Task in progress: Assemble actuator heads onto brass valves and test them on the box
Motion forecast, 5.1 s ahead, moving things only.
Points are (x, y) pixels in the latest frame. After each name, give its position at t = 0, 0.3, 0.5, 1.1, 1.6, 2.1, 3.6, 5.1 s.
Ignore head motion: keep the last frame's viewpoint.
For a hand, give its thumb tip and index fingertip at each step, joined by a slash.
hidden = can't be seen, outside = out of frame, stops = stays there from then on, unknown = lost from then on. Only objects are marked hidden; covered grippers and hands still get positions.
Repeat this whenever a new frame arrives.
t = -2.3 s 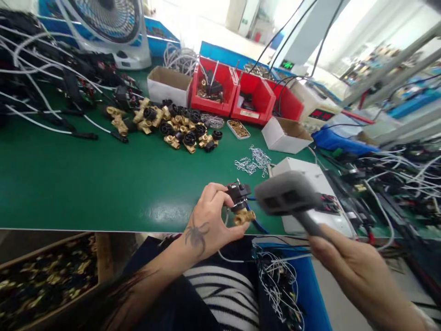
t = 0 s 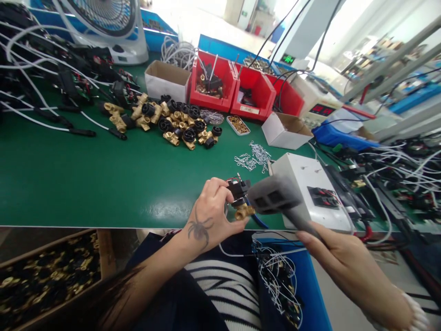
grey rubber mallet: (278, 200) (271, 199) (281, 184) (250, 181) (278, 201) (342, 186) (265, 200) (280, 181)
left hand: (241, 214)/(233, 204) (241, 213)/(233, 203) (242, 213)/(235, 196) (243, 214)/(235, 204) (242, 213)/(234, 201) (242, 214)/(234, 202) (238, 212)/(231, 202) (237, 208)/(229, 194)
right hand: (293, 230)/(305, 249) (287, 230)/(297, 249) (266, 224)/(261, 203) (245, 213)/(240, 201) (298, 233)/(306, 252) (312, 219)/(308, 239) (283, 227)/(297, 243) (262, 217)/(260, 207)

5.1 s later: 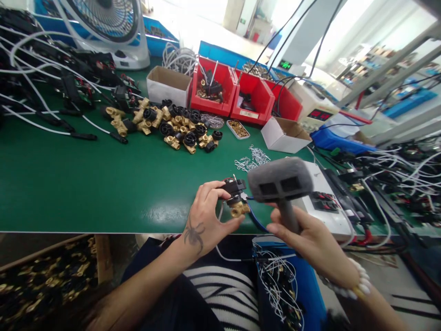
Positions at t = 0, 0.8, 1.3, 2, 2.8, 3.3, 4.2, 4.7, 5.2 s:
grey rubber mallet: (281, 187) (246, 185) (331, 197) (343, 190) (255, 203) (299, 189) (341, 134) (295, 131) (295, 131)
black actuator with brass valve: (236, 197) (235, 204) (237, 199) (236, 198) (230, 196) (233, 195) (239, 202) (238, 200) (266, 215)
left hand: (238, 213)/(231, 199) (237, 214)/(229, 203) (239, 216)/(232, 206) (238, 215)/(229, 205) (235, 213)/(227, 204) (235, 210)/(225, 201) (239, 213)/(239, 200) (240, 216)/(233, 201) (262, 235)/(265, 226)
right hand: (263, 222)/(262, 212) (250, 217)/(245, 204) (314, 221)/(306, 246) (311, 212)/(304, 240) (268, 222)/(280, 242) (304, 206)/(300, 245) (340, 134)/(343, 146) (331, 134)/(311, 146) (272, 211)/(250, 208)

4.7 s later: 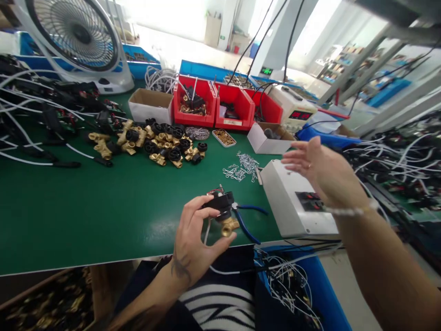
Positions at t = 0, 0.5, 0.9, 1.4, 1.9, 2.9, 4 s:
black actuator with brass valve: (223, 211) (247, 226) (249, 223) (235, 219) (241, 230) (247, 240) (246, 230)
left hand: (227, 227)/(217, 213) (247, 247)/(245, 238) (252, 250)/(252, 240) (231, 204)/(232, 198) (233, 214)/(237, 207) (267, 271)/(239, 216) (231, 211)/(245, 212)
right hand: (301, 136)/(288, 148) (250, 221)/(231, 220) (253, 226)/(235, 223) (287, 171)/(285, 169) (284, 166)/(282, 167) (289, 161)/(284, 167) (287, 160)/(285, 167)

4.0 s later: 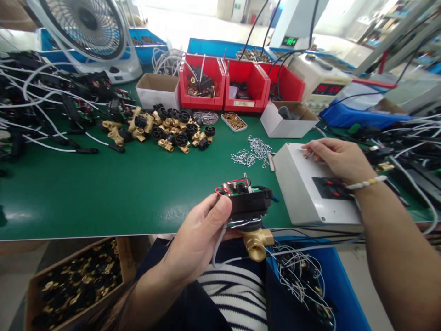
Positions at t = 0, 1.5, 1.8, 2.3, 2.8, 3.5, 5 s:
black actuator with brass valve: (248, 211) (232, 204) (236, 208) (224, 216) (216, 223) (205, 221) (202, 224)
left hand: (232, 191)/(250, 194) (211, 190)/(240, 194) (212, 191)/(246, 199) (204, 183)/(250, 203) (199, 182)/(248, 226) (218, 199)/(226, 208) (216, 202)/(227, 209)
right hand: (305, 142)/(304, 150) (314, 135)/(308, 155) (315, 135)/(308, 152) (309, 137)/(308, 152) (300, 144)/(307, 151) (300, 145)/(308, 152) (304, 150)/(307, 152)

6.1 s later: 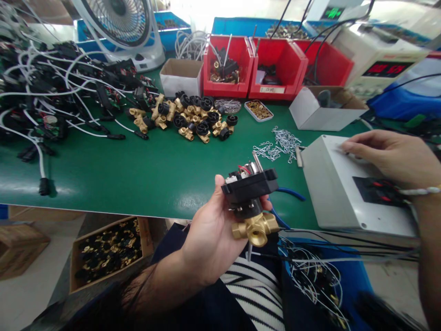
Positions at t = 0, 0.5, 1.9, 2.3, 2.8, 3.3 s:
black actuator with brass valve: (251, 200) (254, 200) (306, 225) (305, 225) (297, 222) (293, 217)
left hand: (218, 180)/(256, 181) (217, 177)/(256, 177) (313, 274)/(270, 175) (308, 272)/(264, 176) (305, 260)/(261, 173) (296, 249)/(259, 171)
right hand: (337, 146)/(347, 149) (336, 150)/(344, 150) (354, 134)/(347, 148) (342, 136)/(345, 147) (349, 136)/(347, 147) (342, 138)/(344, 148)

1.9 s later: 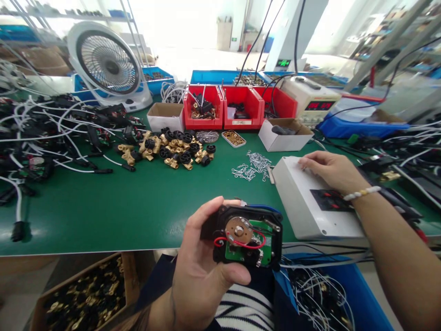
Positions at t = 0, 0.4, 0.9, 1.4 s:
left hand: (254, 275)/(222, 202) (252, 274)/(219, 202) (251, 265)/(218, 199) (247, 257)/(218, 198)

